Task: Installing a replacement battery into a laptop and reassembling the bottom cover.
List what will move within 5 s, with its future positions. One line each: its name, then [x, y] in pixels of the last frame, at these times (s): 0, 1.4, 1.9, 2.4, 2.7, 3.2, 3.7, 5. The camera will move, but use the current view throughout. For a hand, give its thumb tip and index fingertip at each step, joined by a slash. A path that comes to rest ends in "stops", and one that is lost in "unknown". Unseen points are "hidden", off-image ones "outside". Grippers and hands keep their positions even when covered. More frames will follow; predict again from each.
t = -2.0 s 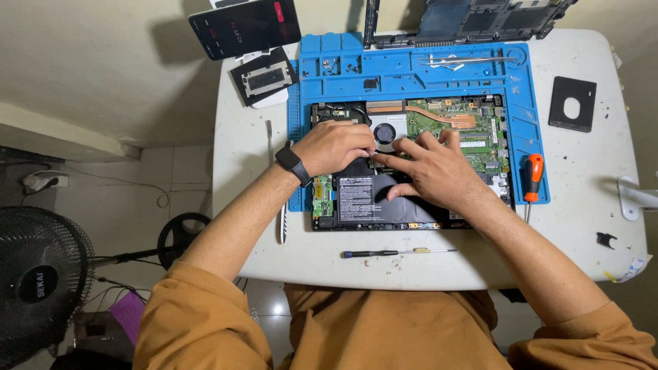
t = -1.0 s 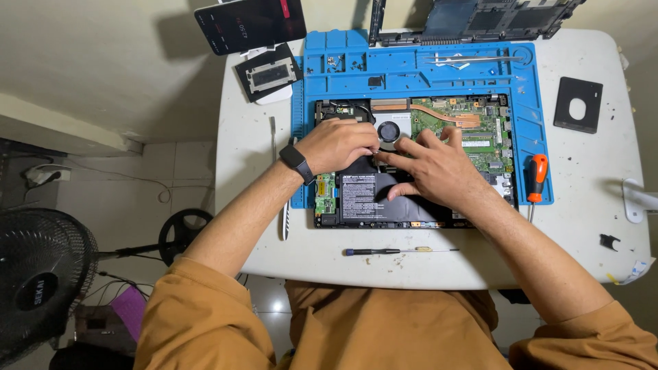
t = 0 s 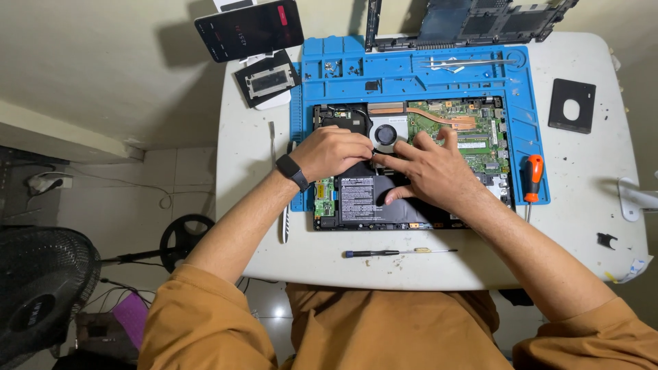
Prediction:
left hand: [366, 154]/[368, 158] [365, 153]/[366, 156] [363, 158]/[364, 161] [364, 160]/[365, 162] [365, 160]/[366, 162] [365, 163]/[368, 162] [365, 161]/[367, 162] [346, 143]/[363, 146]

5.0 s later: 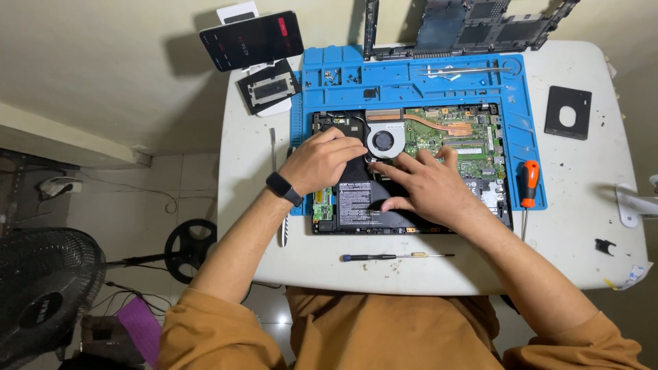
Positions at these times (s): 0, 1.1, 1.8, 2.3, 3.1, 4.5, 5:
large black laptop bottom cover: [465, 17] [465, 17] [465, 17] [465, 17] outside [412, 172] [409, 171]
left hand: [344, 150]/[362, 152] [389, 177]/[413, 169] [407, 183]/[426, 173] [405, 164]/[430, 144] [387, 49]/outside [327, 178]/[310, 159] [330, 183]/[310, 165]
right hand: [380, 211]/[380, 164] [428, 208]/[437, 171] [430, 224]/[443, 179] [524, 163]/[540, 132] [555, 37]/outside [498, 171]/[512, 156] [489, 181]/[505, 163]

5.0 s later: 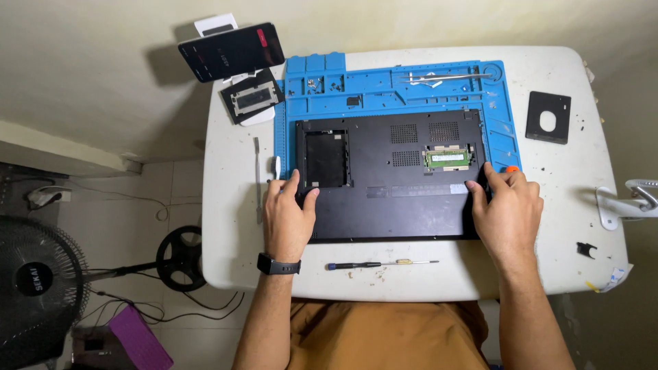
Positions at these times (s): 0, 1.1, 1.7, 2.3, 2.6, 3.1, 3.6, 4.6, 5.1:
black laptop: [391, 177] [391, 177] [395, 176] [409, 163] [408, 163] [402, 166] [397, 171] [417, 145] [419, 153]
large black laptop bottom cover: [391, 177] [399, 175] [394, 176] [411, 161] [411, 160] [408, 163] [395, 170] [416, 151] [423, 168]
left hand: [314, 190]/[294, 173] [333, 244]/[330, 221] [335, 249]/[311, 187] [329, 208]/[350, 195] [332, 202]/[348, 195] [314, 252]/[283, 184] [303, 203]/[317, 196] [307, 180]/[301, 160] [351, 145]/[297, 91]
right hand: [472, 185]/[488, 166] [439, 234]/[442, 203] [436, 241]/[461, 202] [450, 204]/[436, 191] [452, 205]/[442, 190] [532, 197]/[509, 187] [519, 231]/[521, 181] [479, 174]/[502, 143] [581, 128]/[551, 115]

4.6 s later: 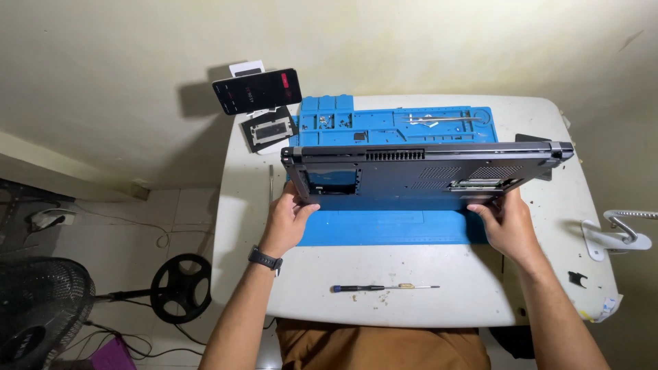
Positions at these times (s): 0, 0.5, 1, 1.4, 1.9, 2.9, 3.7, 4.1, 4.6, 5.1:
black laptop: [416, 177] [419, 180] [424, 181] [413, 182] [418, 181] [405, 160] [392, 201] stops
large black laptop bottom cover: [416, 180] [420, 184] [424, 185] [414, 186] [418, 185] [406, 160] [392, 201] stops
orange-handled screwdriver: [510, 216] [510, 216] [510, 216] [510, 216] [510, 216] [510, 216] [528, 238] [557, 259] stops
left hand: [316, 205]/[311, 187] [364, 168]/[321, 123] [419, 139]/[388, 154] [313, 132]/[303, 164] [258, 170]/[288, 186] [349, 189]/[296, 154] [344, 218]/[300, 197] [383, 222]/[376, 186] [386, 226]/[377, 187] [277, 152]/[277, 138]
right hand: [473, 206]/[492, 178] [552, 161]/[530, 152] [449, 129]/[466, 158] [565, 127]/[524, 156] [586, 184]/[565, 130] [454, 176]/[504, 152] [433, 211]/[478, 188] [405, 214]/[402, 185] [478, 261]/[497, 237] [449, 265]/[456, 246]

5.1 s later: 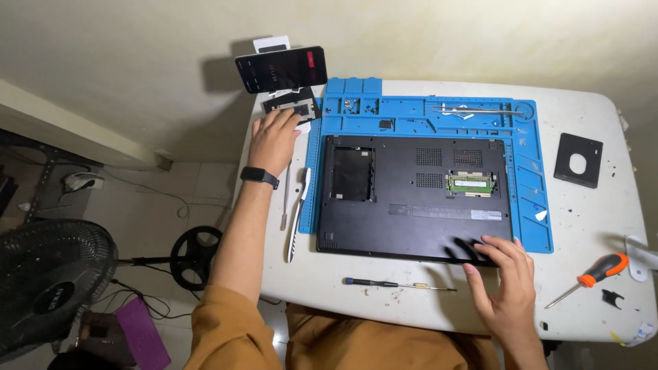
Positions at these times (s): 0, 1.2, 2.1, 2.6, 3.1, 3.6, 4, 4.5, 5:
small foil-lined RAM cover: [295, 109] [406, 209] [408, 211] [448, 230] [465, 219] [480, 179] [479, 180] [477, 179] [474, 179]
black drive bay cover: [291, 105] [409, 202] [425, 220] [435, 224] stops
left hand: [297, 133]/[298, 120] [398, 227]/[402, 228] [415, 211]/[416, 201] [423, 244]/[420, 250] [452, 213]/[455, 213] [460, 187]/[465, 188] [460, 190]/[466, 191] [455, 187]/[465, 189] [459, 201]/[461, 189]
right hand: [469, 267]/[479, 248] [436, 216]/[423, 202] [447, 229]/[441, 216] [479, 227]/[461, 209] [474, 216]/[464, 202] [508, 190]/[511, 178] [506, 190]/[504, 180] [504, 191]/[502, 183] [478, 209]/[490, 188]

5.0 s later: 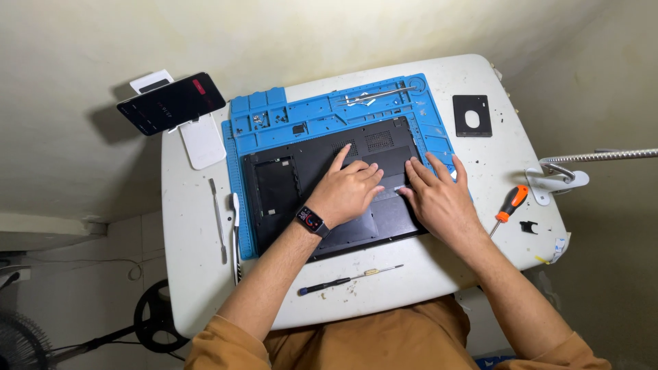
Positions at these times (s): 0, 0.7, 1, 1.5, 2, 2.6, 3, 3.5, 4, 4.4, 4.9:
black drive bay cover: [351, 222] [341, 225] [284, 217] [273, 206] [263, 192] [254, 196] [258, 195] [258, 196] [249, 202] [253, 200] [264, 193]
left hand: [382, 185]/[382, 173] [355, 258]/[348, 216] [281, 222]/[285, 207] [269, 223]/[261, 202] [255, 241]/[247, 226] [286, 227]/[276, 205] [282, 229]/[274, 208] [281, 231]/[276, 210] [295, 233]/[280, 208] [299, 229]/[284, 208] [319, 228]/[304, 207]
right hand: [401, 187]/[406, 165] [381, 189]/[369, 161] [359, 207]/[351, 175] [321, 197]/[320, 184] [302, 184]/[302, 176] [295, 189]/[306, 175] [286, 162]/[289, 143] [283, 162]/[290, 147] [256, 169]/[278, 151] [259, 170]/[283, 152] [285, 171]/[287, 148]

